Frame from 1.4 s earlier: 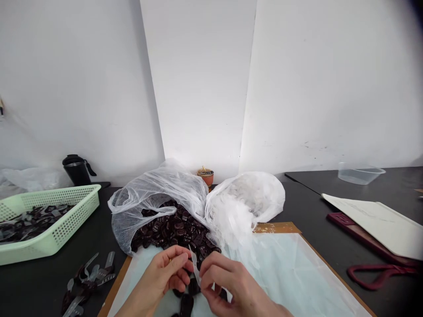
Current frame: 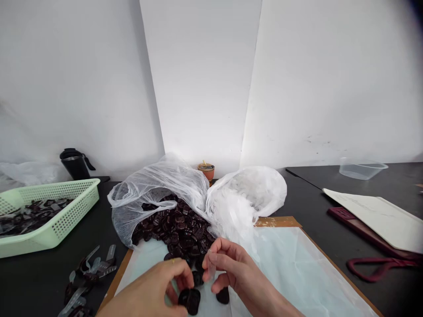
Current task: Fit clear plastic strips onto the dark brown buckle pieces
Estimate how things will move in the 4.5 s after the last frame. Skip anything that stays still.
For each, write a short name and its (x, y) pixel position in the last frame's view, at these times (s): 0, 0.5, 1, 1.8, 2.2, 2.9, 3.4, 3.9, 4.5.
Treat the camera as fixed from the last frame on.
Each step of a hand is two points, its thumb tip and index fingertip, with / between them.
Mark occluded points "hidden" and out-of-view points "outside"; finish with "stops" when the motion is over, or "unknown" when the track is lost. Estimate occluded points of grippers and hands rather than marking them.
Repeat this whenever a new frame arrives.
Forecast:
dark brown buckle piece: hidden (193, 265) (197, 264) (199, 272) (198, 268) (200, 270) (198, 271) (196, 270) (198, 267)
clear plastic strip: (207, 262) (200, 267) (201, 264) (205, 265) (203, 262) (206, 263) (205, 265) (203, 266) (203, 263)
right hand: (209, 254)/(211, 261) (200, 269)/(202, 273) (204, 268)/(206, 268) (207, 271)/(209, 259) (205, 268)/(206, 266) (206, 269)/(211, 258) (207, 273)/(211, 261) (204, 273)/(209, 263) (200, 268)/(208, 262)

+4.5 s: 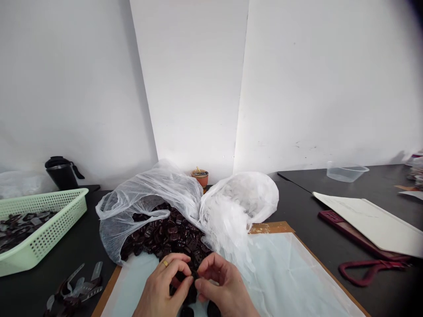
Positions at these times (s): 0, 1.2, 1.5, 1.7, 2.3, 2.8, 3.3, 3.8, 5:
dark brown buckle piece: (190, 282) (194, 272) (193, 277) (191, 282) (192, 284) (192, 286) (193, 276) (194, 280) (195, 281)
clear plastic strip: (196, 276) (192, 271) (192, 274) (192, 280) (192, 275) (195, 268) (199, 267) (196, 277) (197, 277)
left hand: (185, 274)/(190, 281) (192, 265)/(197, 265) (193, 271)/(191, 269) (192, 273)/(188, 268) (193, 276)/(190, 273) (193, 277)/(192, 276) (189, 282)/(193, 267) (192, 283)/(193, 269) (197, 292)/(195, 280)
right hand: (193, 283)/(201, 275) (195, 280)/(200, 280) (193, 285)/(198, 283) (193, 281)/(199, 282) (195, 281)/(198, 283) (195, 259)/(201, 266) (202, 263)/(203, 268) (198, 282)/(200, 267) (194, 279)/(203, 268)

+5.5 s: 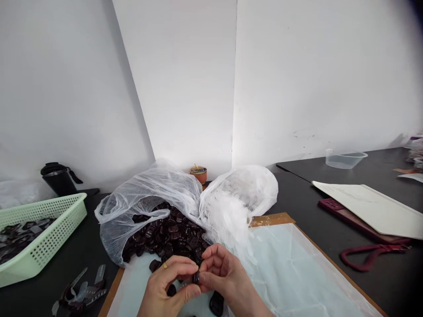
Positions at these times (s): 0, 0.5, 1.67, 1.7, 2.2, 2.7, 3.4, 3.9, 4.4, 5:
dark brown buckle piece: (196, 277) (196, 279) (201, 277) (201, 278) (109, 254) hidden hidden hidden hidden hidden
clear plastic strip: (198, 274) (198, 274) (189, 272) (191, 274) (106, 255) hidden hidden hidden hidden hidden
dark brown buckle piece: outside outside outside outside outside outside outside outside (192, 304) (193, 283)
clear plastic strip: hidden hidden hidden hidden (207, 239) (212, 246) outside (194, 274) (209, 259) (195, 271)
left hand: (197, 284)/(197, 273) (193, 274)/(197, 273) (184, 262)/(189, 261) (187, 265)/(191, 264) (121, 246)/(125, 249) (177, 261)/(182, 266) (193, 270)/(201, 282) (196, 275)/(192, 271) unknown
right hand: (197, 277)/(205, 260) (201, 279)/(203, 266) (201, 286)/(194, 275) (199, 286)/(193, 275) (217, 246)/(211, 245) (219, 246)/(213, 248) (193, 295)/outside (192, 281)/(202, 268) (207, 258)/(211, 250) (198, 275)/(199, 276)

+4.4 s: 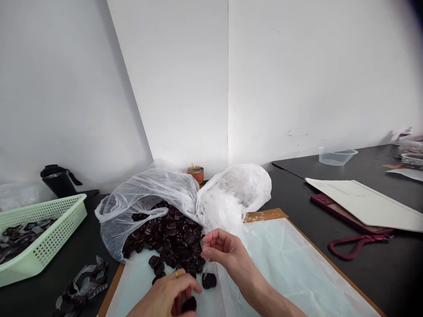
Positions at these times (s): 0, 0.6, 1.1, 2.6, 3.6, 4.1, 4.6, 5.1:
dark brown buckle piece: (188, 292) (189, 272) (191, 269) (190, 274) stops
clear plastic strip: (204, 250) (191, 262) (195, 262) (194, 267) stops
right hand: (202, 249)/(206, 243) (194, 266)/(195, 267) (198, 271)/(197, 269) (201, 278)/(199, 264) (199, 277)/(199, 262) (200, 278)/(197, 267) (200, 280)/(197, 269) (195, 277)/(198, 268)

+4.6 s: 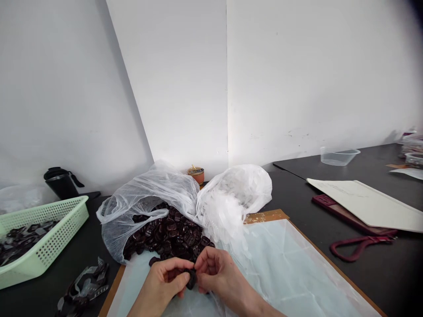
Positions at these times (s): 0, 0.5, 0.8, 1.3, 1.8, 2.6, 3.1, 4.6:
dark brown buckle piece: (191, 278) (190, 276) (190, 277) (186, 279) (187, 273) (194, 278) (189, 268) (196, 269)
clear plastic strip: (194, 270) (195, 268) (195, 269) (190, 276) (189, 272) (194, 268) (195, 267) (197, 262)
left hand: (191, 277)/(195, 271) (193, 282)/(196, 265) (193, 285)/(195, 269) (189, 287)/(194, 273) (191, 280)/(197, 272) (196, 270)/(203, 287) (190, 271)/(195, 259) (194, 268)/(203, 260)
right hand: (200, 282)/(197, 271) (195, 279)/(198, 270) (194, 280)/(199, 266) (190, 277)/(190, 277) (194, 276)/(190, 282) (199, 254)/(196, 264) (195, 261)/(195, 264) (200, 270)/(200, 256)

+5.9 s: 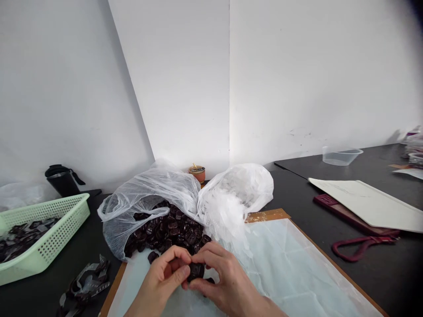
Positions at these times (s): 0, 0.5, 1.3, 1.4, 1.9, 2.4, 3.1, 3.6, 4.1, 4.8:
dark brown buckle piece: (196, 271) (118, 246) hidden hidden hidden hidden hidden hidden hidden hidden
clear plastic strip: (188, 263) (116, 247) hidden hidden hidden hidden hidden hidden hidden hidden
dark brown buckle piece: (207, 288) (207, 288) (207, 288) (207, 288) (207, 288) (208, 289) (188, 261) (190, 261) (191, 264) (191, 272)
clear plastic strip: hidden hidden (196, 272) (194, 274) (196, 267) (208, 241) (196, 260) (198, 261) (195, 265) (195, 267)
left hand: (190, 261)/(190, 263) (124, 242)/(129, 241) (183, 255)/(186, 255) (186, 257)/(188, 259) (190, 263)/(187, 267) (207, 298)/(217, 287) (186, 250)/(191, 251) (187, 251)/(192, 249) (190, 253)/(195, 256) (194, 254)/(188, 271)
right hand: (192, 282)/(188, 263) (233, 249)/(222, 249) (210, 275)/(210, 271) (211, 282)/(208, 276) (204, 273)/(204, 263) (211, 248)/(211, 243) (200, 259)/(204, 263) (208, 264)/(206, 272) (206, 269)/(203, 277) (194, 271)/(196, 271)

